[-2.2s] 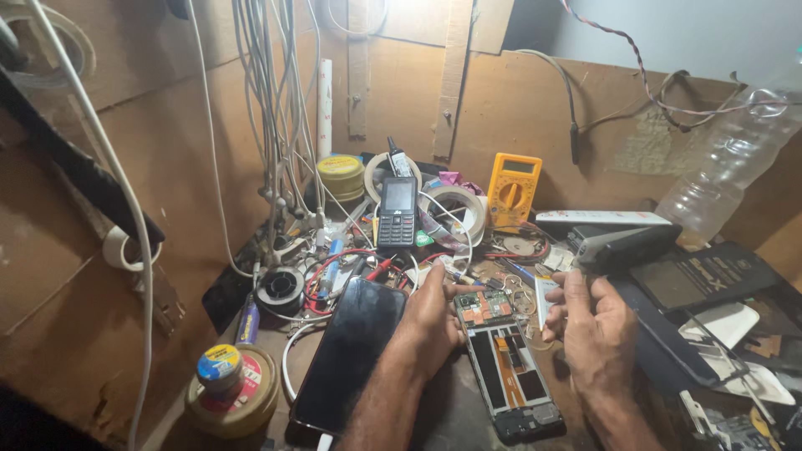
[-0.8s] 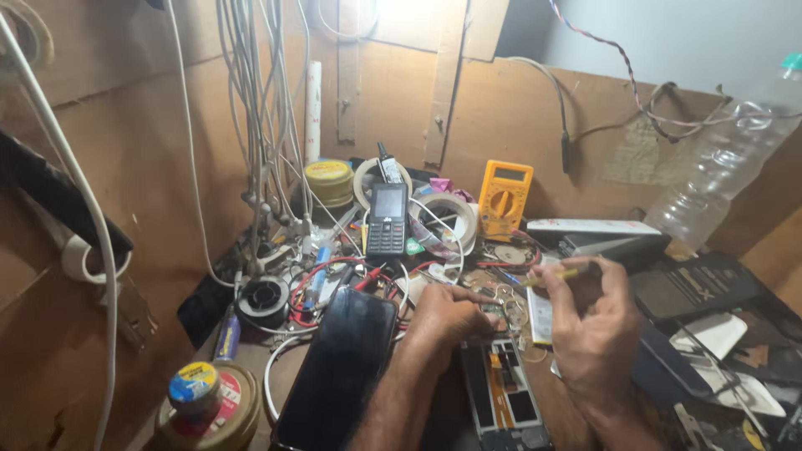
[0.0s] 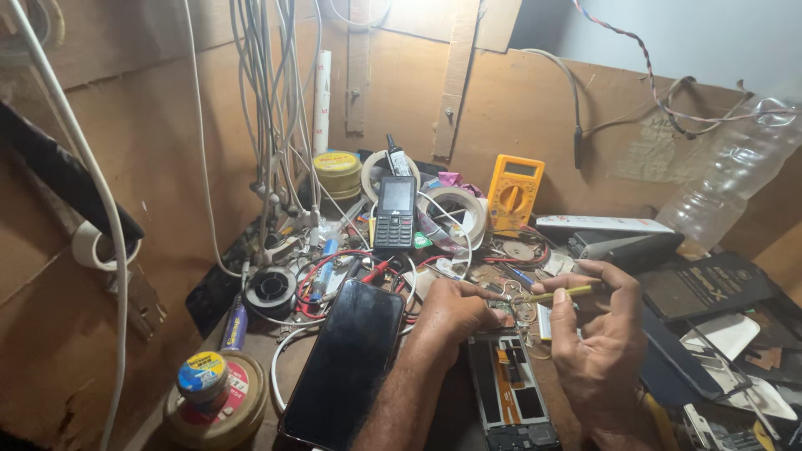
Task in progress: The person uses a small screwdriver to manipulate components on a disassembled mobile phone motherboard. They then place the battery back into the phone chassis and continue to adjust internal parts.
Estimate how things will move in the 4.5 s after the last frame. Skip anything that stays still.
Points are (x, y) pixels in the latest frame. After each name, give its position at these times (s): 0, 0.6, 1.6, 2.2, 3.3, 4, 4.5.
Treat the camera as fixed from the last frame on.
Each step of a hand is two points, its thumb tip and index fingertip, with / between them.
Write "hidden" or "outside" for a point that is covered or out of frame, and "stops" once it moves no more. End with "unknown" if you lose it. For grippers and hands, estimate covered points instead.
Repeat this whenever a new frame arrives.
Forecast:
small yellow screwdriver: (564, 293) (562, 294) (559, 291) (556, 288) (556, 282) (554, 272) (553, 275)
right hand: (559, 297)/(582, 263) (559, 297)/(582, 266) (554, 293)/(574, 262) (545, 288)/(570, 256) (542, 282)/(558, 255) (530, 276)/(556, 260) (534, 277)/(557, 260)

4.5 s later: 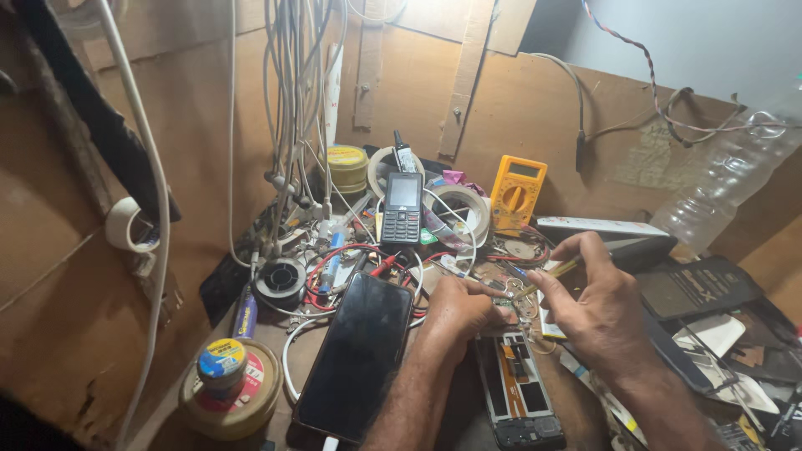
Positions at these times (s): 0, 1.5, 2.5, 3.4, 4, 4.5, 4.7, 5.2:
small yellow screwdriver: (553, 274) (556, 275) (555, 271) (554, 272) (570, 274) (532, 292) stops
right hand: (534, 275)/(556, 259) (534, 274)/(561, 258) (529, 269)/(546, 245) (527, 276)/(565, 232) (557, 280)/(592, 231) (520, 303)/(531, 294) stops

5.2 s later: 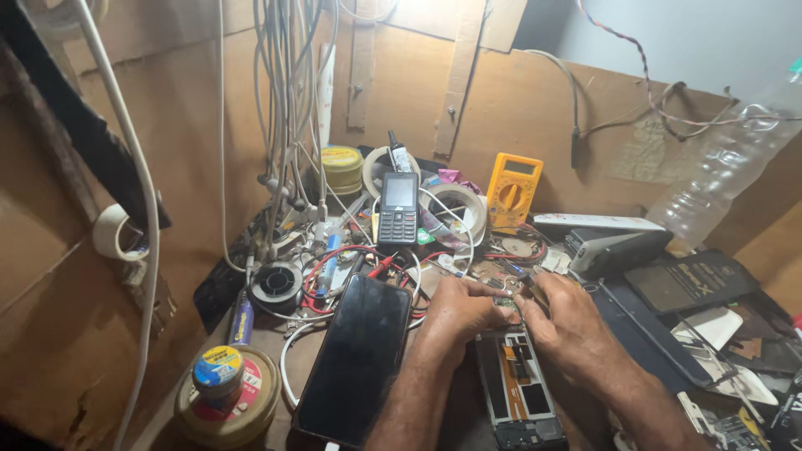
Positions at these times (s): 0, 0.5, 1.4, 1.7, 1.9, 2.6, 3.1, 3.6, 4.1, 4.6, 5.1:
small yellow screwdriver: (530, 287) (540, 297) (509, 289) (501, 289) (496, 292) (502, 291) (548, 308) (558, 312) (520, 313) (511, 313) (534, 300)
left hand: (512, 315)/(509, 300) (501, 319)/(509, 294) (501, 318)/(512, 303) (502, 317)/(509, 313) (499, 318)/(509, 312) (499, 321)/(512, 312) (496, 324)/(506, 299) (482, 276)/(503, 289) (499, 318)/(509, 303) (500, 321)/(518, 305) (492, 313)/(513, 306)
right hand: (522, 300)/(529, 287) (529, 307)/(537, 304) (513, 306)/(519, 298) (507, 308)/(515, 294) (506, 307)/(510, 295) (507, 308)/(513, 298) (533, 319)/(544, 306) (541, 321)/(554, 310) (524, 335)/(524, 323) (518, 336)/(520, 315) (516, 344)/(516, 328)

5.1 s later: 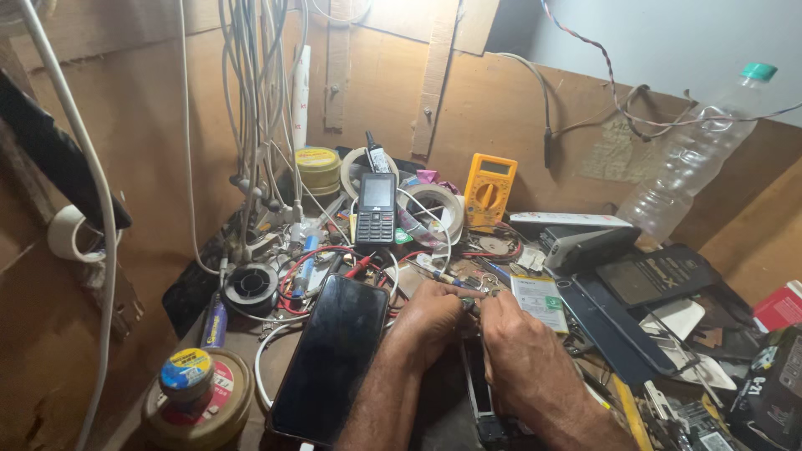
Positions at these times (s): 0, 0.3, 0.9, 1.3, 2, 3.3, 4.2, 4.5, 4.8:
small yellow screwdriver: (511, 297) (524, 289) (551, 272) (543, 287) (532, 298) (530, 300) (516, 279) (510, 276) (507, 277)
disassembled smartphone with exposed motherboard: (487, 373) (485, 371) (499, 367) (499, 357) stops
left hand: (472, 311)/(492, 304) (472, 310)/(489, 301) (475, 316)/(487, 296) (470, 304)/(478, 286) stops
right hand: (495, 341)/(494, 326) (490, 330)/(491, 318) (534, 277)/(534, 276) (531, 285)/(548, 262) (522, 305)/(549, 262) (518, 303)/(542, 262) (497, 282)/(517, 266) (494, 289)/(503, 260) (495, 290)/(502, 260)

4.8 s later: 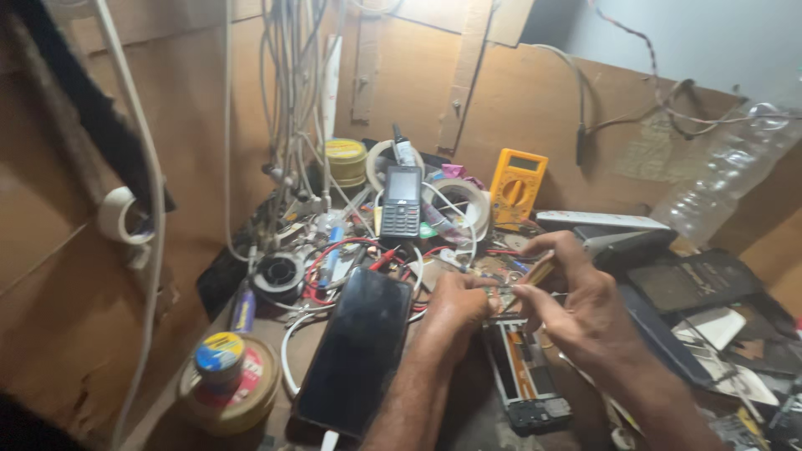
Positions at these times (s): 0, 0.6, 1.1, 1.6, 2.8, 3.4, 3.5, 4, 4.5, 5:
right hand: (519, 288)/(527, 258) (517, 291)/(525, 251) (513, 285)/(535, 255) (516, 294)/(526, 260) (512, 290)/(540, 270) (517, 293)/(527, 258) (514, 290)/(535, 270) (517, 294)/(544, 268) (518, 296)/(533, 261) (517, 293)/(536, 266)

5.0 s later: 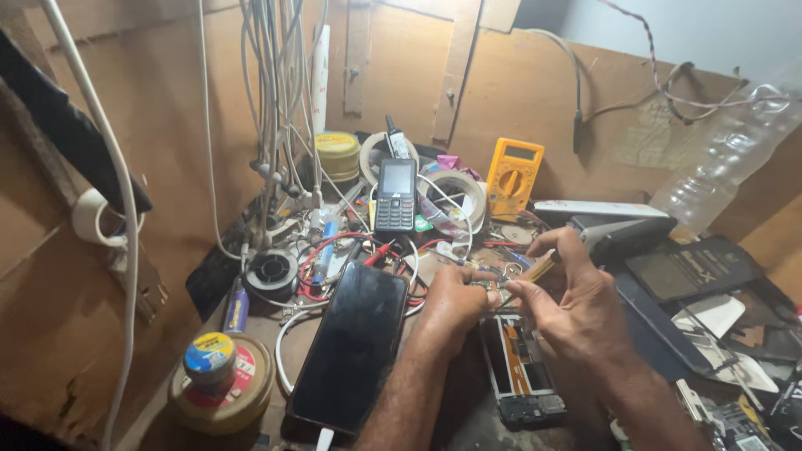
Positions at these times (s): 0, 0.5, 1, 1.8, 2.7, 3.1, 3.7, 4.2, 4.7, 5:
small yellow screwdriver: (533, 273) (538, 277) (543, 275) (533, 276) (604, 285) (588, 303) (539, 306) (533, 302) (533, 299) hidden
disassembled smartphone with exposed motherboard: (515, 353) (516, 353) (517, 352) (512, 353) (515, 343) (514, 334) stops
left hand: (495, 297)/(497, 281) (497, 296)/(500, 281) (495, 296)/(499, 279) (493, 297)/(499, 279) (493, 287)/(493, 278) (496, 279)/(501, 269) (492, 276)/(498, 271) (491, 271)/(495, 271) (502, 297)/(502, 271) (502, 300)/(500, 271)
right hand: (515, 284)/(535, 257) (516, 285)/(538, 260) (515, 287)/(545, 264) (514, 287)/(532, 259) (579, 276)/(611, 256) (579, 295)/(589, 288) (532, 351)/(528, 324) (522, 346)/(519, 310) (527, 340)/(525, 307) (533, 332)/(530, 309)

